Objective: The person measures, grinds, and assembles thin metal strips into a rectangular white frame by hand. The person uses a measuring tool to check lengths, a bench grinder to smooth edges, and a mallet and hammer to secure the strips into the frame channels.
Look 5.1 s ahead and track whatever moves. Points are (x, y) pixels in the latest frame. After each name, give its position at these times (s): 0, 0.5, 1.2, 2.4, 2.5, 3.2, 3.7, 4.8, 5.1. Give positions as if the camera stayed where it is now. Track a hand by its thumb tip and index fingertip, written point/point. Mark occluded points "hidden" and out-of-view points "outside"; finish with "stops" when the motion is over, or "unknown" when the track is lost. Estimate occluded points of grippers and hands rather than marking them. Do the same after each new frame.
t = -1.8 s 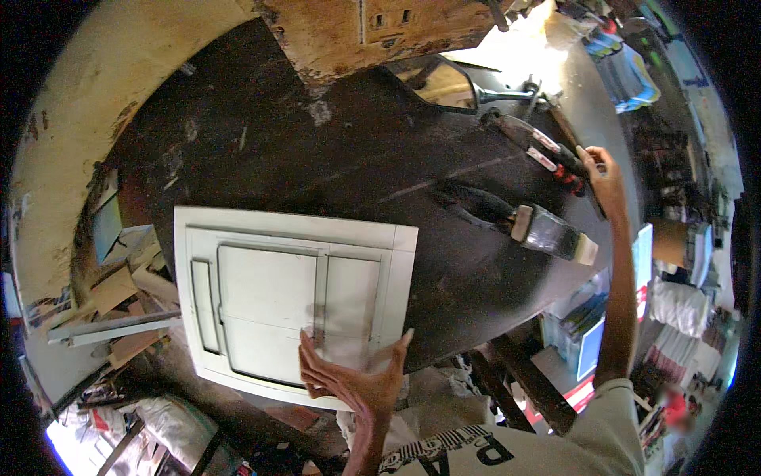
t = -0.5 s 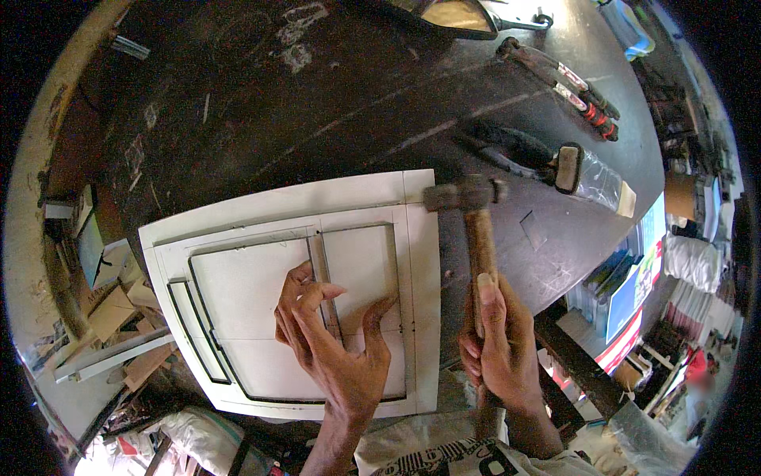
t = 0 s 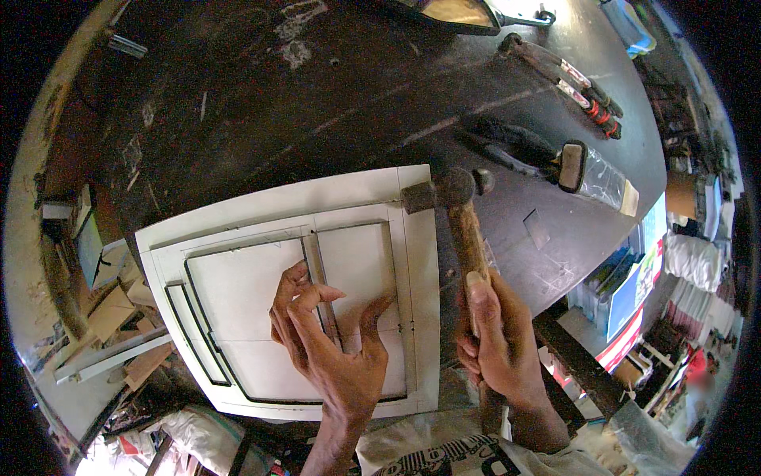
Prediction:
white board with metal strip channels: (295, 300) (289, 302) (268, 309) (263, 243) (261, 248) (238, 253) (232, 294) (254, 281) (257, 282)
wooden-handled hammer: (473, 256) (471, 259) (509, 241) (496, 176) (485, 173) (503, 184) stops
black and yellow cutting pliers: (517, 149) (517, 149) (517, 149) (517, 149) (517, 149) (517, 149) (517, 149) (232, 220) (221, 239)
left hand: (391, 296)/(329, 292) (372, 299)/(336, 296) (399, 320)/(340, 272) (119, 267)/(122, 255) (120, 275)/(118, 263) (299, 344)/(274, 315) (296, 266)/(226, 230) (315, 401)/(221, 410) (312, 396)/(221, 408)
right hand: (480, 284)/(462, 299) (473, 285)/(455, 290) (514, 268)/(496, 280) (498, 202)/(514, 181) (495, 194)/(512, 168) (402, 303)/(407, 302) (584, 144)/(585, 125) (203, 117)/(169, 133) (216, 146)/(164, 155)

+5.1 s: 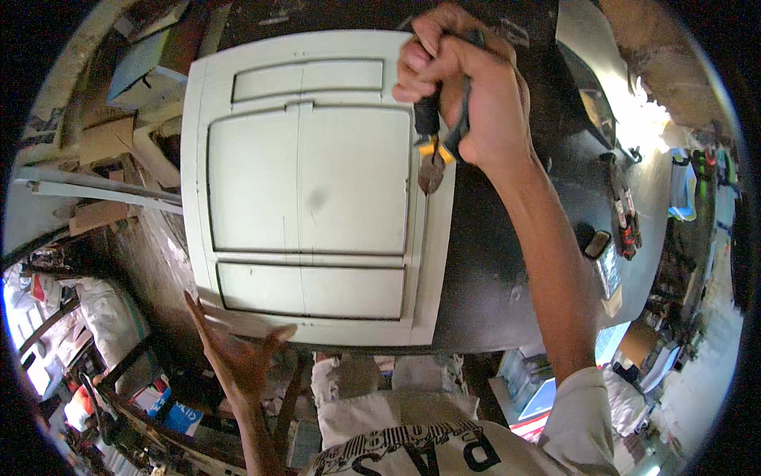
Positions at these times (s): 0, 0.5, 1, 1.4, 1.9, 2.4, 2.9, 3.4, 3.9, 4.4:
white board with metal strip channels: (316, 190) (317, 226) (311, 219) (337, 193) hidden hidden hidden hidden hidden hidden
black and yellow cutting pliers: (438, 129) (508, 279) (487, 355) hidden hidden hidden hidden hidden hidden hidden
long dark metal strip: hidden hidden hidden hidden hidden hidden (103, 421) (103, 414) (78, 415) (97, 450)
left hand: (289, 327)/(185, 294) (297, 329)/(199, 307) (307, 332)/(211, 322) (407, 427)/(388, 366) (160, 444)/(151, 440) (131, 443)/(132, 444) (109, 410)/(109, 405) (120, 445)/(122, 439) (92, 442)/(87, 439) (94, 450)/(96, 452)
right hand: (464, 73)/(426, 39) (499, 227)/(474, 179) (482, 316)/(467, 298) (515, 185)/(511, 139) (226, 280)/(228, 260) (81, 314)/(81, 307) (106, 408)/(109, 405) (125, 413)/(124, 407) (80, 398)/(78, 396) (80, 418)/(78, 419)

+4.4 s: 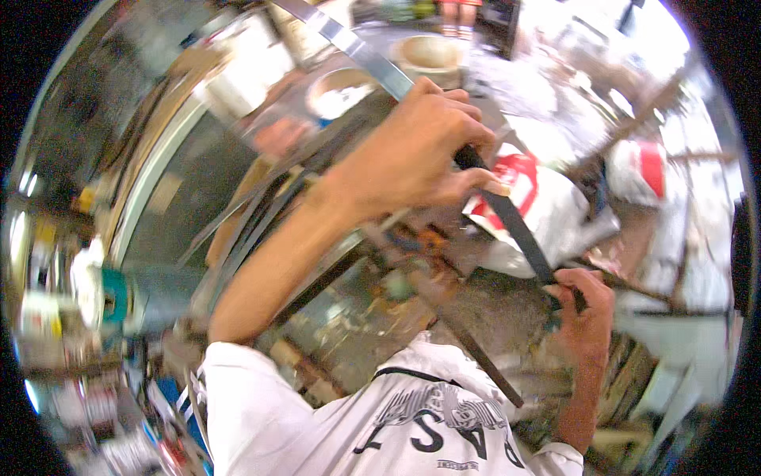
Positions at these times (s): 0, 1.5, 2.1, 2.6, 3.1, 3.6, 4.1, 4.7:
long dark metal strip: (470, 161) (293, 274) (293, 276) (298, 273) (294, 278) (294, 279) (281, 282) (308, 262)
rusty metal cutter lever: (458, 327) (486, 328) (474, 324) (484, 328) (489, 328) (492, 330) (491, 332) (469, 331)
left hand: (490, 193)/(475, 161) (273, 293)/(264, 306) (282, 291)/(271, 302) (288, 287)/(277, 275) (282, 297)/(277, 288) (325, 265)/(330, 252) (319, 270)/(334, 253) (316, 267)/(322, 247)
right hand: (556, 289)/(563, 274) (509, 391)/(520, 395) (567, 454)/(551, 405) (558, 449)/(564, 394) (555, 452)/(580, 391) (576, 464)/(565, 406) (556, 431)/(572, 398) (489, 377)/(502, 372)

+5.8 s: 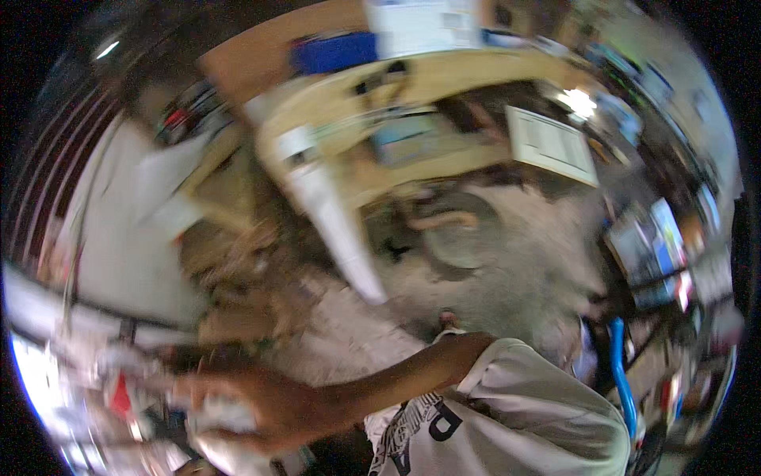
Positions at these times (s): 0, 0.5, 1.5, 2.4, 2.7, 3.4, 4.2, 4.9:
long dark metal strip: (378, 424) (475, 100) (613, 194) (595, 195) (596, 193) (599, 199) stops
small thin metal scriber: hidden hidden hidden hidden hidden (612, 157) (611, 137) hidden
left hand: outside/(194, 467) (375, 7)/(366, 1) (552, 205)/(546, 204) (588, 191)/(569, 190) (591, 189)/(570, 188) unknown
right hand: (213, 437)/(186, 390) (507, 130)/(490, 119) (624, 189)/(624, 191) (619, 191)/(620, 192) (622, 190)/(623, 191) (610, 159)/(611, 156) (611, 145)/(611, 143) (606, 171)/(600, 159)

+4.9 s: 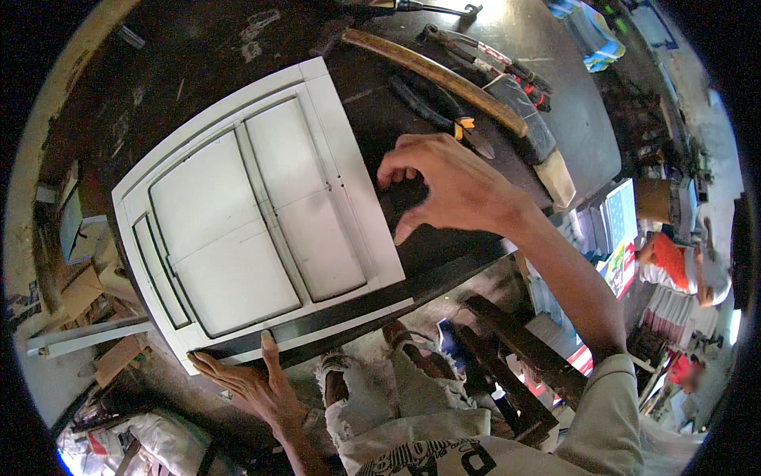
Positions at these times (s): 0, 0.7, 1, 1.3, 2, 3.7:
long dark metal strip: (375, 302) (383, 297) (370, 301) (319, 321) (279, 349) (347, 312)
left hand: (262, 338)/(195, 352) (265, 343)/(196, 356) (276, 338)/(201, 357) (284, 336)/(206, 358) (283, 345)/(213, 356) (275, 343)/(197, 363)
right hand: (399, 230)/(387, 181) (420, 189)/(414, 141) (437, 174)/(419, 155) (470, 175)/(457, 157) (446, 331)/(455, 319) (403, 341)/(396, 326)

